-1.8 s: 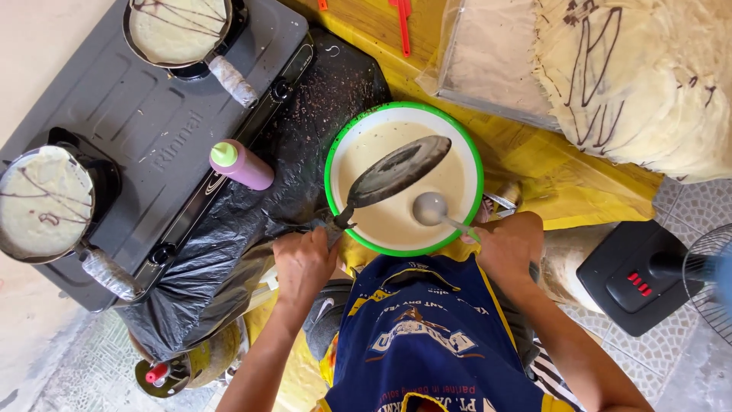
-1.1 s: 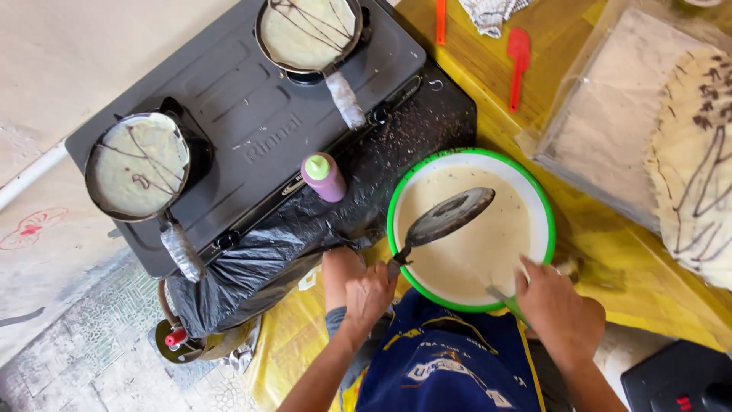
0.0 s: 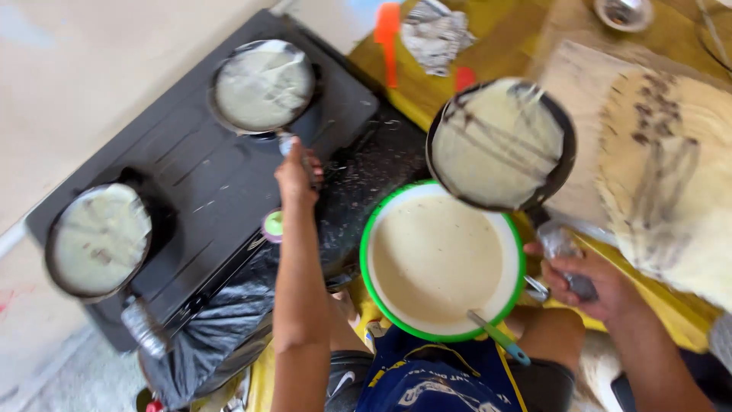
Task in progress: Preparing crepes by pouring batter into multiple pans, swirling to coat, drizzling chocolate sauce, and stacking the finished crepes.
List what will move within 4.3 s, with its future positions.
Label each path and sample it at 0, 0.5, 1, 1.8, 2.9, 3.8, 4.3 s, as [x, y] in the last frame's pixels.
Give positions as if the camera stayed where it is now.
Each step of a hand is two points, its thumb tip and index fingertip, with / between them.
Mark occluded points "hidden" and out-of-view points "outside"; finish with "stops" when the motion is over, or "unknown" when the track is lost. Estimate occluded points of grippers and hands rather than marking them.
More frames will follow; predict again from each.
small black frying pan with wrapped handle: [501, 144] [715, 180] [701, 152] [153, 315] [459, 277] [200, 280] [378, 246]
metal ladle with green handle: [495, 334] [495, 334] [495, 334] [495, 334] [495, 334] [489, 319] [486, 310]
purple squeeze bottle with green cap: [273, 227] [273, 227] [273, 227] [281, 226] [548, 313] [290, 220] [287, 227]
left hand: [294, 139]/[310, 152] [401, 282]/[428, 310] [440, 296]/[444, 292] [239, 396]/[239, 401] [434, 361]/[416, 370] [282, 384]/[275, 385] [372, 335]/[356, 352]
right hand: [553, 263]/[526, 250] [689, 306]/[722, 283] [673, 276]/[710, 262] [267, 256]/[294, 204] [516, 336]/[536, 294] [286, 249]/[293, 207] [503, 332]/[507, 321]

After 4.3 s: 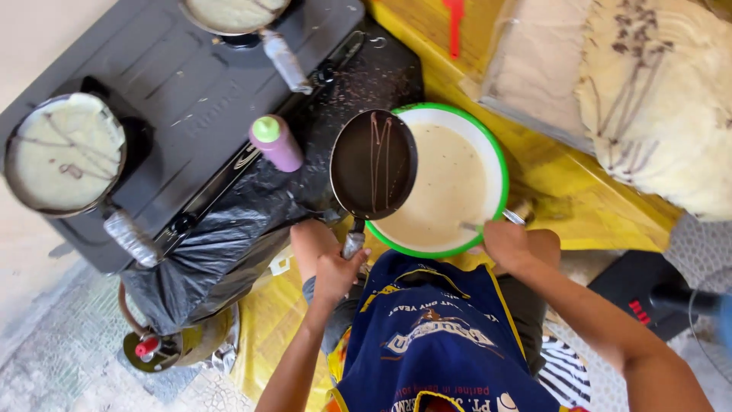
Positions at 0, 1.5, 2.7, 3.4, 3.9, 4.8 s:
small black frying pan with wrapped handle: [373, 164] [396, 158] [446, 169] [430, 163] [417, 158] [424, 173]
metal ladle with green handle: [476, 229] [477, 140] [511, 156] [520, 153] [480, 227] [467, 241]
left hand: [370, 249]/[355, 267] [386, 234]/[392, 251] [417, 250]/[410, 258] [406, 251]/[394, 256] [367, 228]/[343, 232] [373, 238]/[364, 245]
right hand: [489, 252]/[493, 242] [546, 193]/[537, 173] [559, 217]/[563, 194] [572, 210]/[583, 187] [511, 249]/[513, 246] [452, 242]/[461, 225]

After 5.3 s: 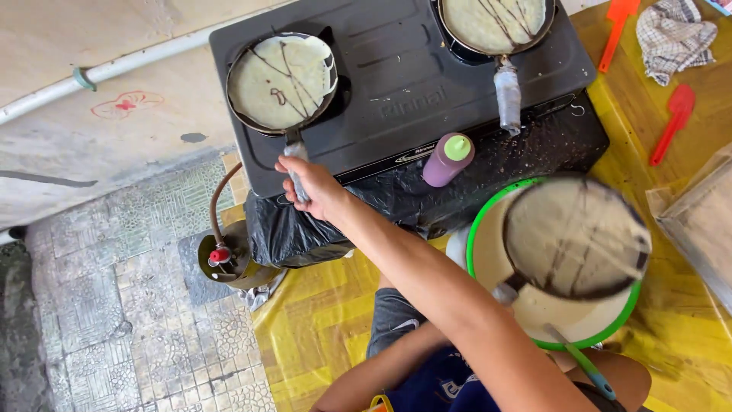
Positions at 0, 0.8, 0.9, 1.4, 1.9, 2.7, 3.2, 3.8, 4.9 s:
small black frying pan with wrapped handle: [575, 237] [286, 77] [286, 71] [281, 84] stops
small black frying pan with wrapped handle: [281, 82] [601, 217] [640, 252] outside outside [312, 194] [536, 258] [595, 285] [500, 208]
purple squeeze bottle with green cap: [448, 159] [448, 159] [448, 159] [448, 159] [448, 159] [444, 158] [604, 348] outside [436, 166]
left hand: [436, 249]/[430, 256] [290, 150]/[309, 155] [281, 159]/[317, 160] [385, 248]/[429, 274] [588, 354]/[587, 330] [358, 309]/[353, 309] [483, 330]/[467, 339] [526, 352]/[507, 351] [458, 301]/[437, 305]
right hand: [280, 154]/[277, 166] [644, 371]/[599, 322] [661, 403]/[619, 351] outside [719, 367]/[730, 367] [422, 172]/[462, 145] [563, 340]/[583, 305] [643, 394]/[670, 367] [538, 340]/[555, 320]

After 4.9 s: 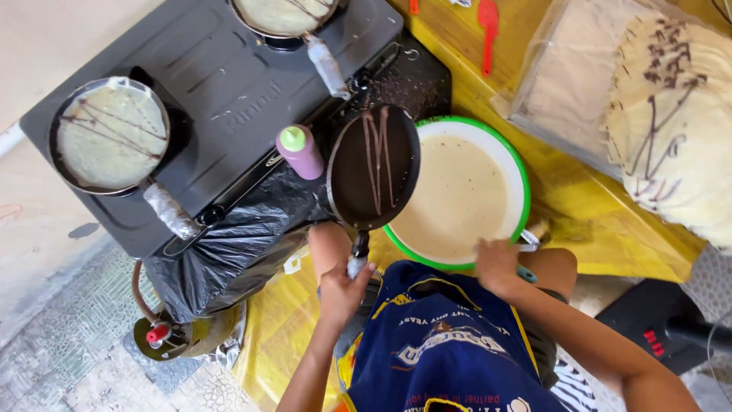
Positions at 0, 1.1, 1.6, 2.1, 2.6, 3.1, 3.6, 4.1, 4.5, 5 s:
small black frying pan with wrapped handle: [373, 167] [448, 178] [425, 165] [443, 131] [475, 196] [497, 186] [492, 175] [482, 182] [466, 195] [428, 190]
metal ladle with green handle: [511, 265] [529, 208] [533, 163] [529, 191] [521, 196] [565, 182] [580, 187] [514, 242] [494, 255] [508, 266]
left hand: [370, 266]/[357, 278] [414, 229]/[402, 248] [398, 226]/[396, 249] [433, 227]/[431, 242] [445, 240]/[429, 253] [452, 269]/[441, 276] [446, 259]/[434, 268] [414, 248]/[396, 252] [402, 250]/[392, 258] [411, 259]/[400, 270]
right hand: [473, 265]/[479, 240] [575, 248]/[575, 222] [580, 219]/[574, 197] [596, 247]/[582, 226] [562, 247]/[564, 222] [611, 250]/[612, 226] [635, 257]/[632, 235] [534, 269]/[542, 266] [506, 266]/[510, 263] [493, 187]/[491, 171]

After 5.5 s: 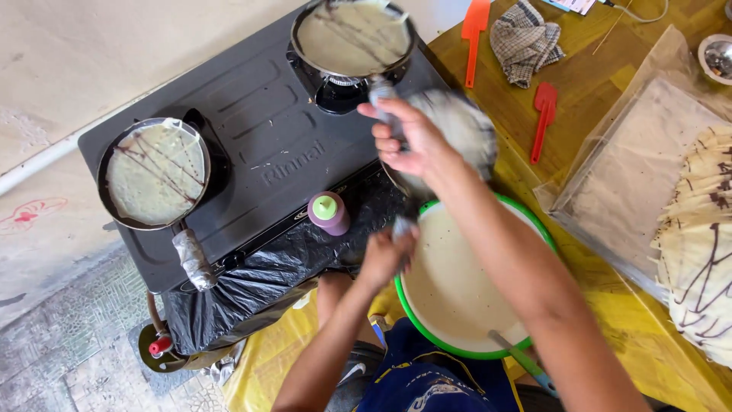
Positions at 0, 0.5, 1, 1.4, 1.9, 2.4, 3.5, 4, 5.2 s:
small black frying pan with wrapped handle: [352, 39] [567, 219] outside outside [394, 204] [204, 278] [481, 282] [241, 239] [613, 396]
small black frying pan with wrapped handle: [448, 140] [345, 58] [337, 59] stops
purple squeeze bottle with green cap: [329, 213] [329, 213] [329, 213] [329, 213] [327, 209] [325, 205] [576, 399] [348, 213] [332, 202]
left hand: [416, 232]/[410, 245] [359, 118]/[372, 133] [425, 289]/[444, 325] [428, 311]/[440, 332] [470, 366]/[462, 335] [270, 386]/[270, 384] [434, 367]/[419, 377] [285, 367]/[287, 384] outside
right hand: [378, 105]/[364, 112] [611, 353]/[573, 317] [716, 401]/outside [731, 387]/outside [467, 324]/[434, 331] [309, 226]/[338, 191] [532, 389]/[554, 338] [335, 234]/[353, 197] outside

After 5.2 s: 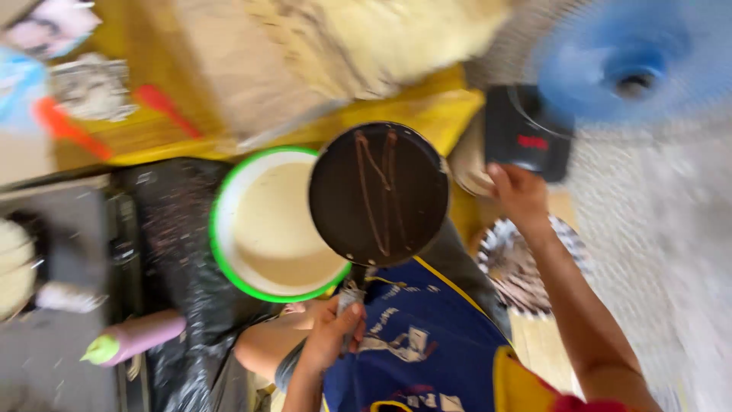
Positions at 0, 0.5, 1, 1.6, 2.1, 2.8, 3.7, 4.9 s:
small black frying pan with wrapped handle: [379, 195] [180, 295] [225, 218] [535, 242] [526, 219] [239, 299] [247, 268] [242, 246]
metal ladle with green handle: [364, 227] [364, 227] [364, 227] [364, 227] [364, 227] [364, 227] [364, 227] [307, 213]
red silicone spatula: [167, 109] [154, 101] [250, 106] [600, 279] [564, 269] [172, 117] [141, 112] [170, 151]
left hand: [357, 306]/[359, 319] [245, 364]/[270, 366] [259, 300]/[266, 317] [470, 273]/[459, 295] [433, 276]/[434, 306] [284, 368]/[299, 380] [289, 332]/[301, 341] [266, 310]/[266, 331]
right hand: [487, 170]/[486, 176] [185, 135]/[181, 120] [281, 126]/[277, 120] [590, 299]/[587, 296] [562, 261]/[563, 264] [195, 137]/[188, 100] [148, 135]/[135, 119] [368, 193]/[354, 179]

